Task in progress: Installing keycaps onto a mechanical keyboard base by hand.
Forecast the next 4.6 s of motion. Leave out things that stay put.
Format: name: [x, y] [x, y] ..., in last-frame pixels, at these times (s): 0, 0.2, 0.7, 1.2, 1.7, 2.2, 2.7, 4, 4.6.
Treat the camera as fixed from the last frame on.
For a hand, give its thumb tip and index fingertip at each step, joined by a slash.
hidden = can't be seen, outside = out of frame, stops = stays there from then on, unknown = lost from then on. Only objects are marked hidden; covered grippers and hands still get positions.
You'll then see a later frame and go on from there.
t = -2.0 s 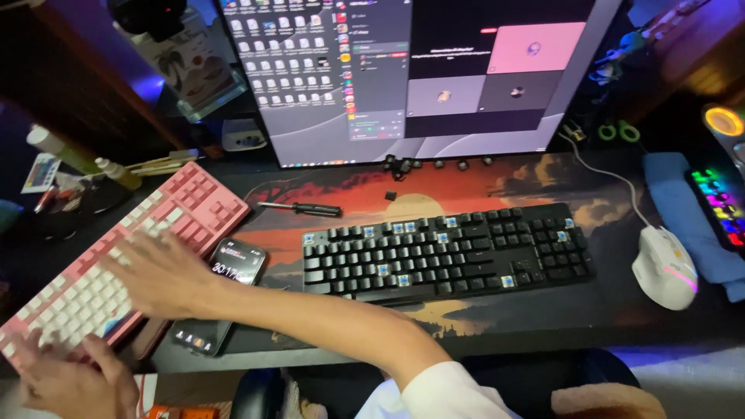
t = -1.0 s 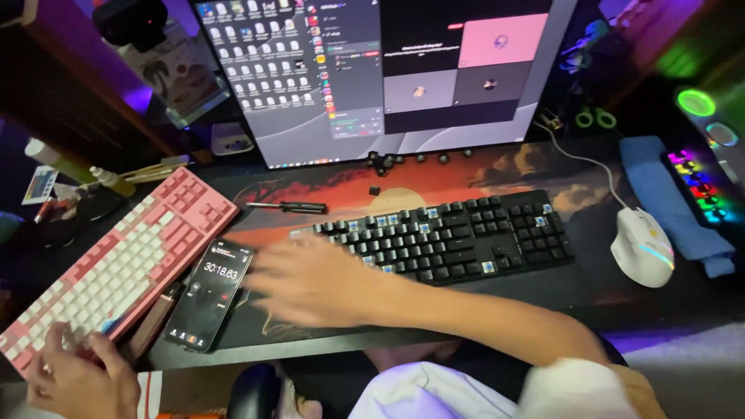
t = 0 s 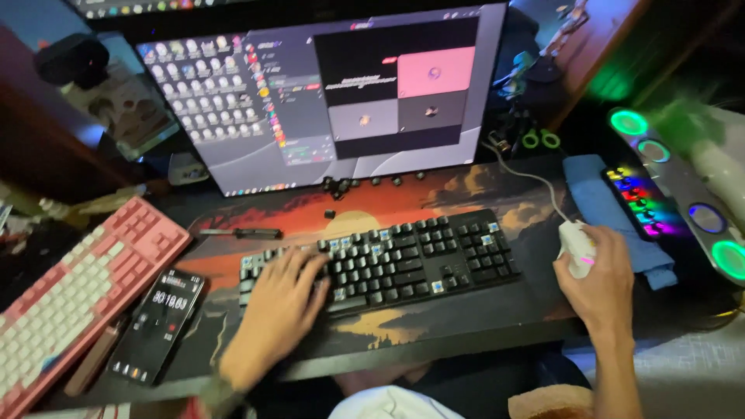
black keycap: [329, 214] [329, 214] [326, 214] [316, 254] [306, 282] hidden hidden hidden hidden
black keycap: hidden hidden hidden hidden hidden hidden hidden [340, 177] [346, 257]
left hand: [327, 283]/[326, 257] [297, 226]/[309, 205] [322, 219]/[326, 211] [318, 260]/[331, 233] [313, 283]/[320, 274] [311, 300]/[318, 280] [329, 296]/[316, 291] [343, 194]/[348, 173] [309, 275]/[325, 250]
right hand: [567, 257]/[585, 229] [568, 252]/[583, 223] [572, 253]/[585, 219] [566, 252]/[590, 218] [560, 255]/[583, 217] [566, 256]/[588, 227] [567, 257]/[593, 232] [569, 256]/[583, 223] [386, 278]/[377, 255]

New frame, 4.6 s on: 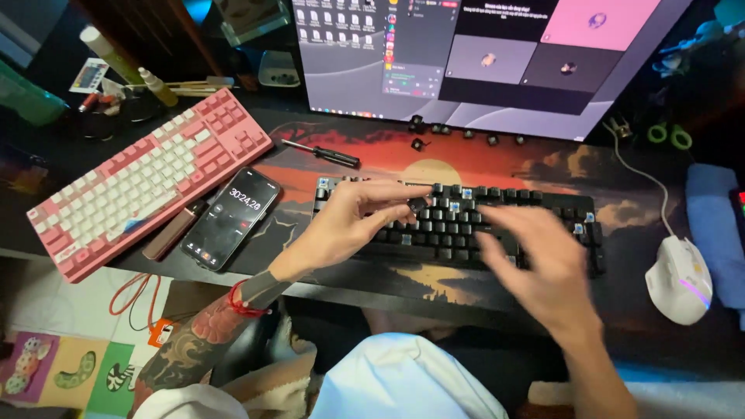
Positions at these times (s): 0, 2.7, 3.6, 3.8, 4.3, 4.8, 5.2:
left hand: [407, 211]/[429, 190] [112, 226]/[89, 219] [121, 222]/[100, 217] [119, 217]/[93, 208] [135, 212]/[118, 197] [113, 220]/[82, 206] [117, 227]/[84, 213]
right hand: [482, 237]/[483, 211] [670, 275]/[696, 245] [437, 204]/[426, 176] [232, 212]/[209, 192] [163, 217]/[160, 195] [137, 209]/[143, 180] [123, 220]/[117, 195]

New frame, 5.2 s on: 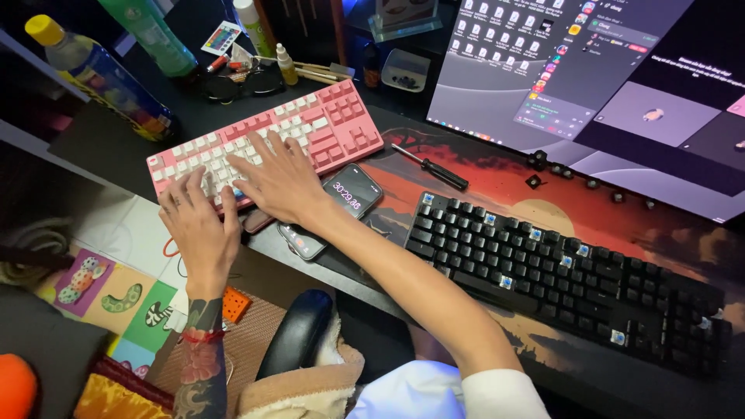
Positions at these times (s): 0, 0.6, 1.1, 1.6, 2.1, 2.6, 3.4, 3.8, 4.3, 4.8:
black keycap: hidden hidden hidden hidden hidden hidden hidden hidden [573, 166] [629, 239]
left hand: [227, 189]/[202, 170] [223, 191]/[201, 170] [223, 190]/[202, 171] [224, 190]/[207, 170] [229, 189]/[215, 171] [227, 191]/[218, 174] [328, 254]/[337, 239] [461, 260]/[474, 246] [590, 204]/[589, 158] [606, 245]/[637, 218]
right hand: [235, 185]/[232, 159] [263, 184]/[269, 162] [248, 175]/[253, 142] [247, 180]/[257, 162] [264, 175]/[277, 154] [248, 182]/[253, 144] [468, 148]/[465, 131] [550, 185]/[521, 170] [570, 167]/[575, 144] [621, 253]/[645, 217]

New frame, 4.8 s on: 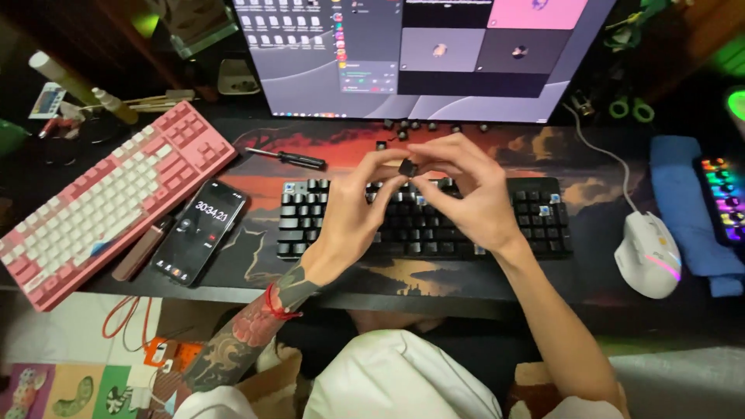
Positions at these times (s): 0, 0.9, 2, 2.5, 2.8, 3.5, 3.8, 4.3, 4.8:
black keycap: [407, 168] [279, 183] hidden [292, 183] stops
black keycap: [381, 145] [381, 145] [372, 146] [382, 155] [419, 156] [566, 189] [558, 190] [566, 195] [557, 190]
black keycap: hidden [403, 135] [403, 135] [403, 135] [403, 135] [403, 135] [403, 135] [405, 137] [413, 207]
left hand: [404, 179]/[410, 148] [243, 151]/[252, 142] [289, 209]/[285, 181] [290, 216]/[287, 182] [288, 221]/[285, 183] [390, 157]/[388, 153] [402, 139]/[411, 123] [402, 144]/[410, 131] [405, 207]/[426, 197]
right hand: [411, 182]/[411, 145] [287, 187]/[275, 182] [370, 150]/[362, 145] [386, 170]/[377, 142] [424, 167]/[419, 142] [571, 201]/[565, 187] [568, 204]/[563, 194] [568, 200]/[570, 198] [435, 220]/[431, 190]

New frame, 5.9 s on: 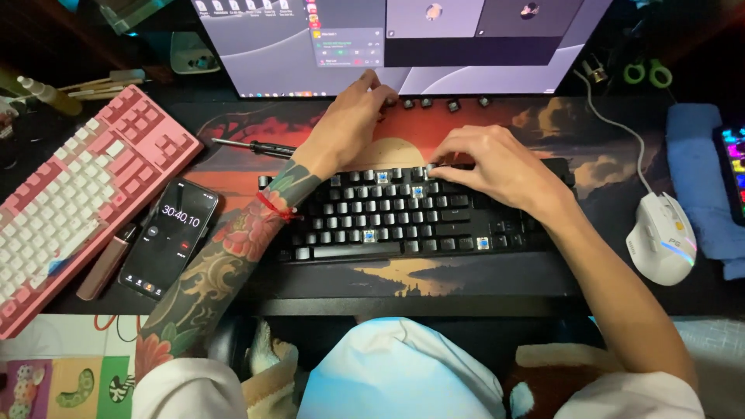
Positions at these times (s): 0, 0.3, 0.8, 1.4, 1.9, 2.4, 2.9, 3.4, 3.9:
black keycap: hidden [390, 121] [393, 180] [418, 188] stops
black keycap: [391, 101] [391, 101] [391, 101] [396, 107] [401, 114] [381, 188] [366, 166] [379, 173] [379, 173]
black keycap: [409, 104] [409, 104] [409, 104] [409, 104] [415, 113] [423, 123] [432, 136] [459, 168] [419, 230]
left hand: [366, 115]/[394, 99] [387, 128]/[402, 108] [389, 184]/[395, 158] [370, 124]/[399, 88] [403, 122]/[413, 109] [377, 200]/[390, 170] [371, 177]/[381, 158] [386, 176]/[393, 169] [385, 176]/[390, 166]
right hand: [433, 178]/[431, 164] [434, 176]/[430, 166] [403, 188]/[400, 160] [418, 201]/[417, 186] [421, 157]/[419, 151] [419, 115]/[414, 114] [430, 154]/[423, 128] [456, 185]/[453, 156] [426, 239]/[421, 223]

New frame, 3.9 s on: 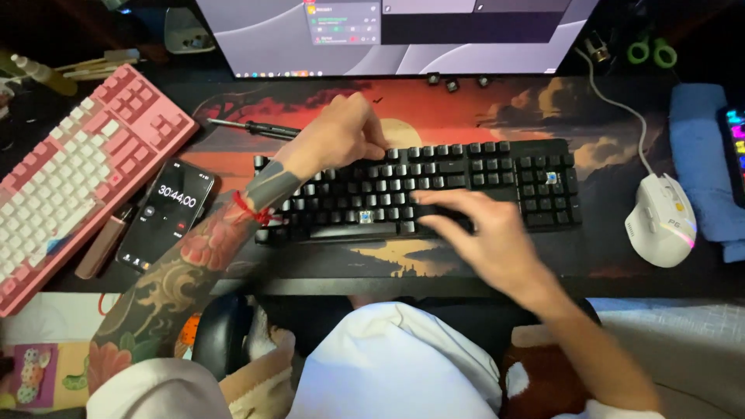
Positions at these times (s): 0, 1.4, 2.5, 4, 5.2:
black keycap: [417, 209] [364, 215] [364, 215] hidden hidden
black keycap: [433, 79] [407, 123] [336, 159] [329, 157] [329, 157]
black keycap: [452, 85] [449, 88] [526, 143] [490, 221] hidden
black keycap: [483, 80] [483, 80] [483, 80] [501, 76] [534, 158]
left hand: [385, 158]/[389, 148] [403, 139]/[416, 105] [331, 164]/[329, 153] [491, 85]/[493, 85] [522, 162]/[547, 151]
right hand: [423, 218]/[418, 202] [447, 100]/[441, 88] [525, 159]/[523, 131] [498, 233]/[473, 211] [554, 173]/[554, 149]

